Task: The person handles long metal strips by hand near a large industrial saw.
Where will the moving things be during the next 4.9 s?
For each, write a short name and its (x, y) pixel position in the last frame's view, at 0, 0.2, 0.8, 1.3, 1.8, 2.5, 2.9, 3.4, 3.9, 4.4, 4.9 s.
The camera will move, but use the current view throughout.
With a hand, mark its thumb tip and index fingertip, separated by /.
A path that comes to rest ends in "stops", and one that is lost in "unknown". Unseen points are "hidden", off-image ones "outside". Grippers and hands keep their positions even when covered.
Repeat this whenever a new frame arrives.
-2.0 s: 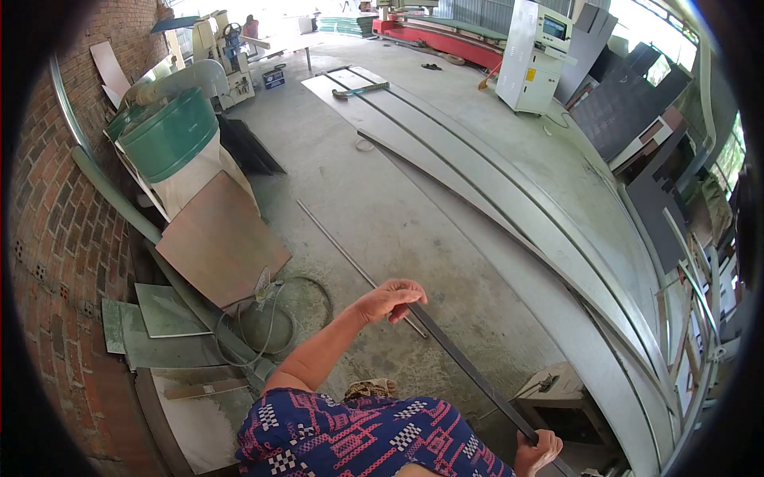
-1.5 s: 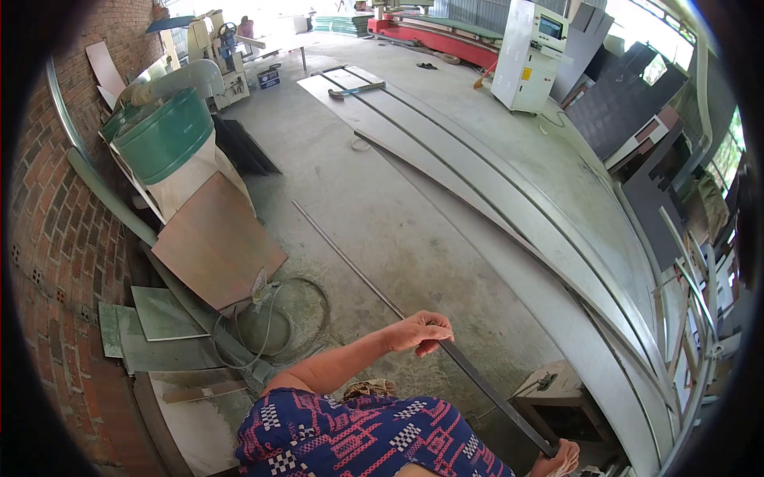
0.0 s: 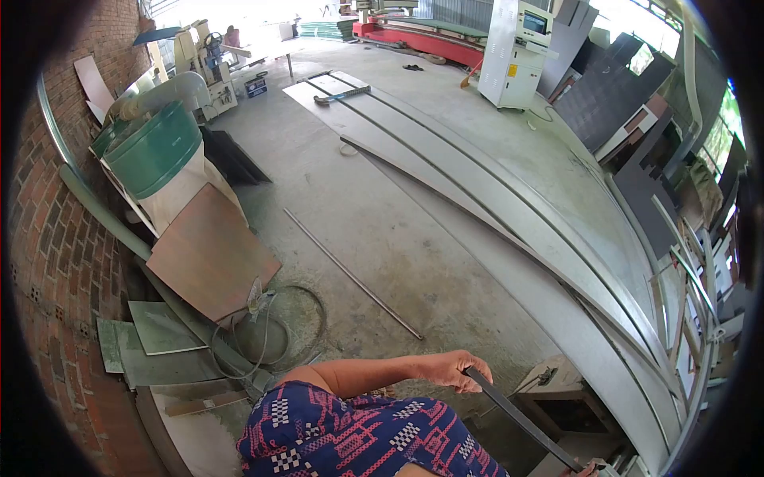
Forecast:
long dark metal strip: (543, 439) (553, 447) (580, 461) (587, 464) (591, 467) (592, 476) (593, 475) outside outside outside outside
left hand: (479, 391)/(489, 385) (478, 390)/(491, 383) (487, 391)/(496, 385) (492, 392)/(501, 386) (504, 407)/(513, 399) (531, 434)/(538, 428) (539, 438)/(543, 432) (546, 447)/(549, 440) (559, 459)/(564, 451) (571, 464)/(576, 457) (573, 468)/(576, 461)
right hand: (585, 464)/(597, 459) (581, 464)/(597, 458) (579, 462)/(596, 465) (579, 463)/(599, 465) (572, 468)/(601, 467) (593, 476)/outside (595, 471)/outside (599, 476)/outside outside outside outside

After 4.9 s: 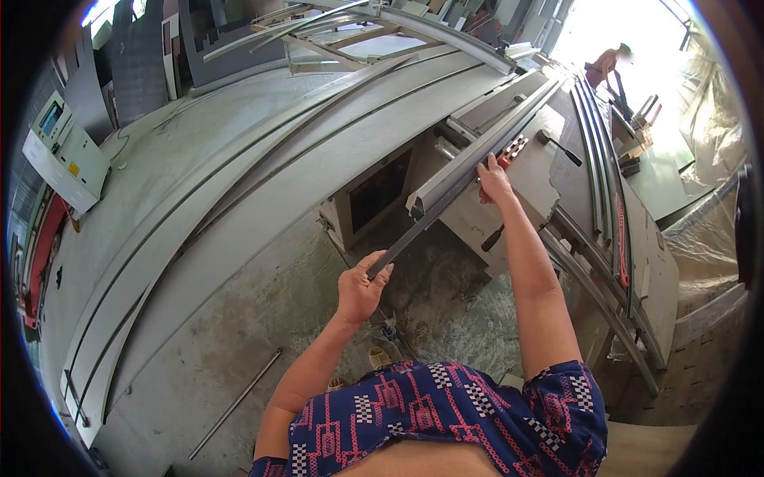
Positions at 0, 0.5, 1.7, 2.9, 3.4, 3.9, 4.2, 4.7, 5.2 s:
long dark metal strip: (473, 175) (479, 167) (492, 152) (486, 152) (443, 182) (396, 231) (332, 274) (266, 290) (276, 244)
left hand: (389, 268)/(385, 256) (402, 257)/(395, 250) (428, 228)/(416, 233) (395, 246)/(385, 256) (238, 367)/(250, 369) (219, 380)/(222, 369) (185, 398)/(191, 391) (148, 434)/(147, 433) (138, 457)/(141, 456)
right hand: (480, 166)/(491, 156) (486, 157)/(496, 150) (488, 155)/(493, 155) (509, 143)/(511, 146) (495, 139)/(484, 150) (477, 151)/(478, 152) (462, 157)/(460, 157) (276, 243)/(274, 228) (191, 315)/(194, 309)

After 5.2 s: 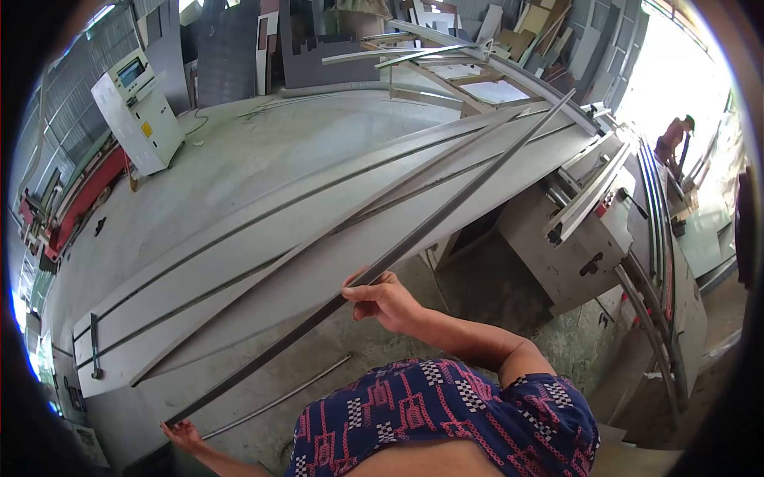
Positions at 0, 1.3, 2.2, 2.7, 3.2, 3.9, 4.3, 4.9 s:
long dark metal strip: (403, 247) (307, 281) (264, 303) (277, 293) (292, 283) (407, 220) stops
left hand: (160, 422)/(164, 422) (165, 384)/(171, 386) (461, 432)/(524, 364) unknown
right hand: (347, 290)/(349, 285) (331, 266)/(336, 278) (331, 262)/(340, 287) unknown

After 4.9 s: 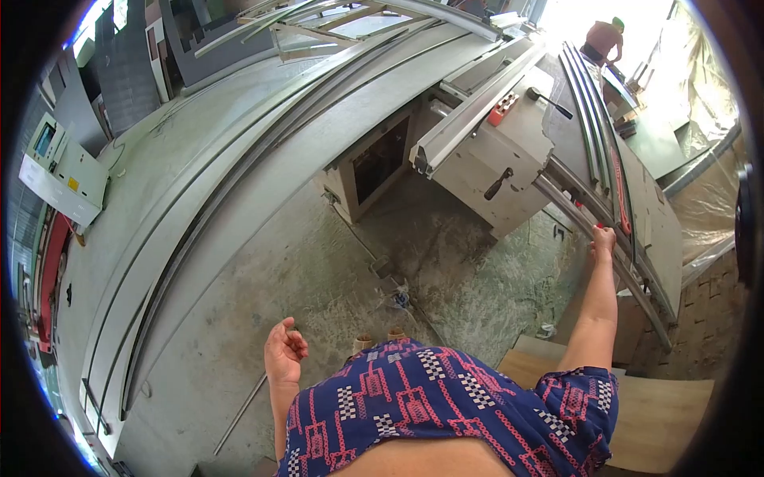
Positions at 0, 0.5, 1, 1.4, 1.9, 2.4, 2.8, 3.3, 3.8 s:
long grey metal strip: (599, 119) (599, 119) (603, 135) (603, 132) (623, 172) (590, 192) (570, 208) (555, 212) (543, 228)
left hand: (277, 326)/(289, 321) (308, 342)/(316, 337) (356, 364)/(358, 358) (372, 358)/(374, 353) (512, 278)/(506, 275) (538, 279)/(530, 259) (500, 345)/(490, 311) (438, 399)/(429, 369) (379, 421)/(378, 398)
right hand: (594, 227)/(601, 227) (612, 236)/(623, 233) (605, 217)/(613, 215) (612, 216)/(614, 216) (592, 239)/(587, 240) (539, 281)/(533, 282) (552, 188)/(540, 193) (547, 172)/(544, 179) (538, 190)/(538, 194)

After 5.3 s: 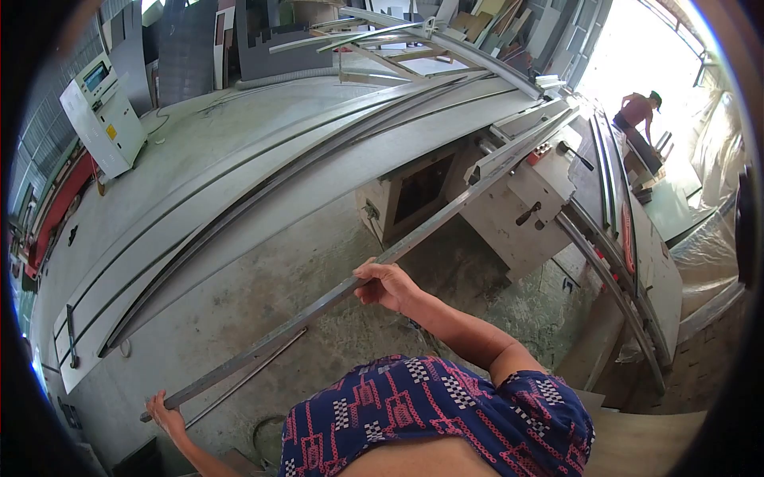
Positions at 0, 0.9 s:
long grey metal strip: (400, 248) (382, 270)
left hand: (172, 407)/(160, 393) (284, 367)/(286, 341)
right hand: (360, 269)/(362, 272) (315, 316)/(317, 320)

